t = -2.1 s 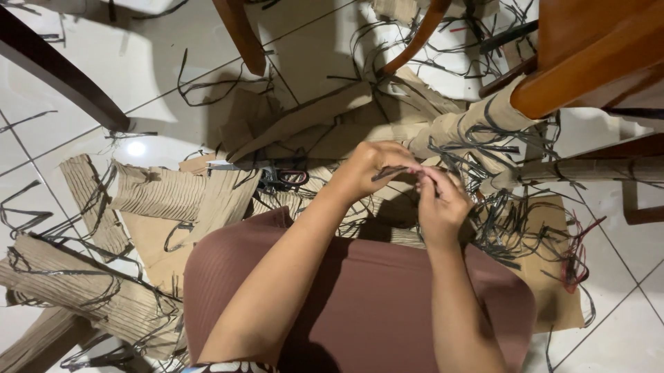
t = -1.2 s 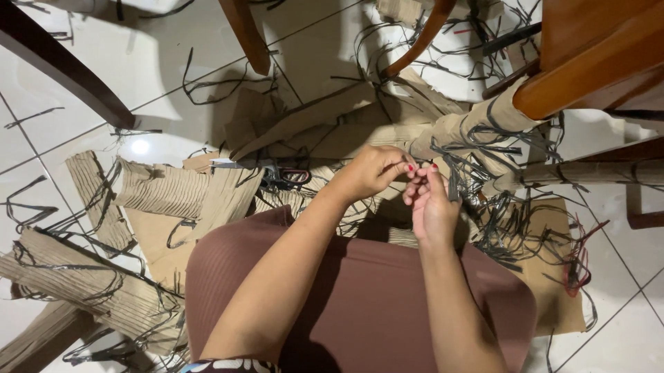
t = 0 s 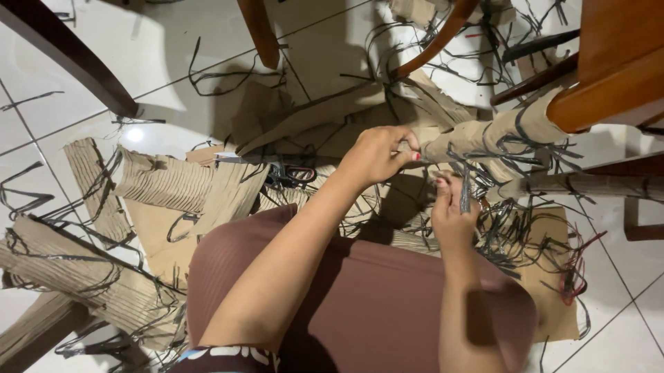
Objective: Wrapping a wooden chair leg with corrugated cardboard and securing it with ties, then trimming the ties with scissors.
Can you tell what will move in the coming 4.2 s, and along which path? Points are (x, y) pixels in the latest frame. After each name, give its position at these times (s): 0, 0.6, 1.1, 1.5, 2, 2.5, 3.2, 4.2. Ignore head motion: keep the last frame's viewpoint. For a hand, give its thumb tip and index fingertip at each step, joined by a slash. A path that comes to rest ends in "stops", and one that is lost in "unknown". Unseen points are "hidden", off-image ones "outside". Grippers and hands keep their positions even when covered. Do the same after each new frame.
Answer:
left hand: (420, 156)/(416, 148) (427, 160)/(426, 158) (416, 146)/(418, 141) (418, 140)/(418, 148) (425, 166)/(422, 161) (427, 165)/(423, 157) (420, 166)/(426, 160) (422, 164)/(419, 161)
right hand: (437, 185)/(433, 185) (430, 181)/(425, 175) (429, 168)/(432, 175) (430, 171)/(429, 175) (436, 178)/(438, 172) (416, 191)/(417, 185) (441, 182)/(435, 177) (422, 173)/(428, 165)

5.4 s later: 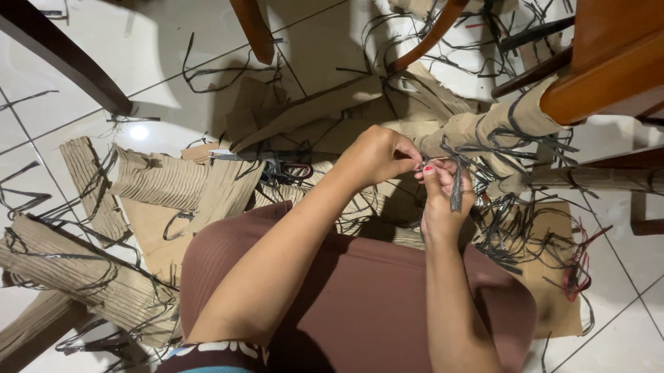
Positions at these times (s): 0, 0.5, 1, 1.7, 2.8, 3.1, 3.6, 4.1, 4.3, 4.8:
black plastic tie: hidden hidden hidden hidden hidden hidden (453, 164) (412, 159) (412, 157) (409, 168)
left hand: (421, 166)/(426, 159) (417, 144)/(416, 139) (398, 151)/(401, 142) (368, 169)/(373, 147) (344, 146)/(350, 151) (357, 153)/(357, 151) (402, 150)/(411, 111) (401, 148)/(406, 147) (398, 146)/(401, 141) (406, 168)/(403, 163)
right hand: (428, 164)/(441, 161) (435, 186)/(416, 186) (413, 206)/(412, 206) (371, 202)/(372, 197) (405, 189)/(405, 187) (444, 204)/(452, 210) (469, 164)/(476, 172) (432, 163)/(431, 165) (420, 160)/(420, 159) (416, 174)/(410, 179)

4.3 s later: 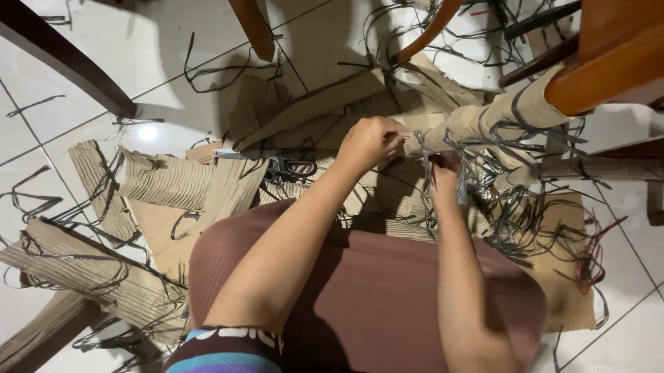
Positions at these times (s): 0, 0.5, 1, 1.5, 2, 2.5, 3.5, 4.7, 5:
black plastic tie: (415, 151) (413, 163) (411, 168) (408, 158) (403, 161) (404, 157) (404, 163) (405, 153) (409, 149)
left hand: (401, 140)/(404, 135) (410, 162)/(407, 158) (417, 166)/(414, 159) (409, 163)/(412, 156) (403, 169)/(406, 163) (398, 170)/(405, 162) (398, 164)/(403, 159) (385, 111)/(393, 122) (389, 109)/(395, 121)
right hand: (424, 154)/(424, 153) (420, 169)/(414, 174) (393, 189)/(387, 189) (399, 183)/(406, 177) (407, 174)/(409, 167) (407, 162)/(406, 166) (405, 171)/(404, 175) (415, 182)/(407, 180) (432, 173)/(427, 181)

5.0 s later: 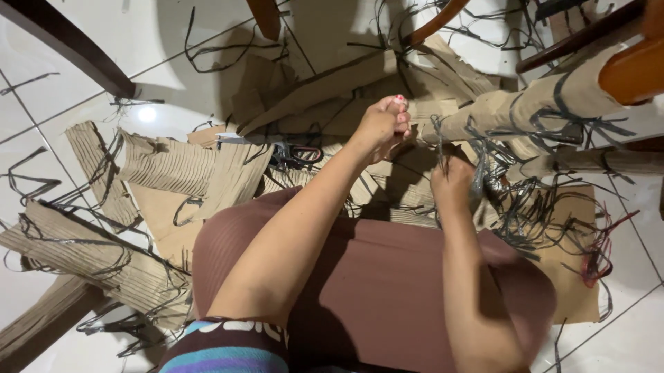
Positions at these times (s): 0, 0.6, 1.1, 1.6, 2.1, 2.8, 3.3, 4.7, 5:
black plastic tie: (418, 138) (422, 153) (420, 157) (418, 158) (417, 144) (412, 158) (415, 148) (422, 149) (425, 152)
left hand: (400, 95)/(405, 108) (418, 150)/(418, 145) (421, 149)/(421, 142) (416, 148)/(418, 144) (417, 149)/(421, 144) (412, 148)/(414, 142) (411, 150)/(412, 147) (416, 154)/(425, 149) (421, 155)/(422, 153)
right hand: (441, 163)/(435, 171) (425, 172)/(421, 165) (418, 170)/(414, 166) (398, 204)/(399, 188) (411, 154)/(417, 152) (409, 156)/(414, 151) (411, 157)/(416, 151) (419, 154)/(426, 150) (420, 157)/(426, 150)

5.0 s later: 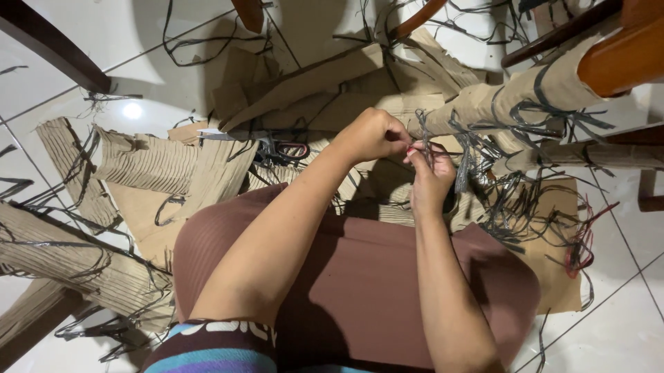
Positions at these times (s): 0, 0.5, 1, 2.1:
black plastic tie: (414, 146) (408, 140) (402, 133) (402, 133)
left hand: (410, 150)/(411, 147) (403, 137)/(398, 134) (386, 128)/(382, 124) (370, 167)/(369, 181)
right hand: (409, 151)/(415, 144) (417, 156)/(418, 148) (388, 175)/(392, 167) (436, 170)/(434, 178)

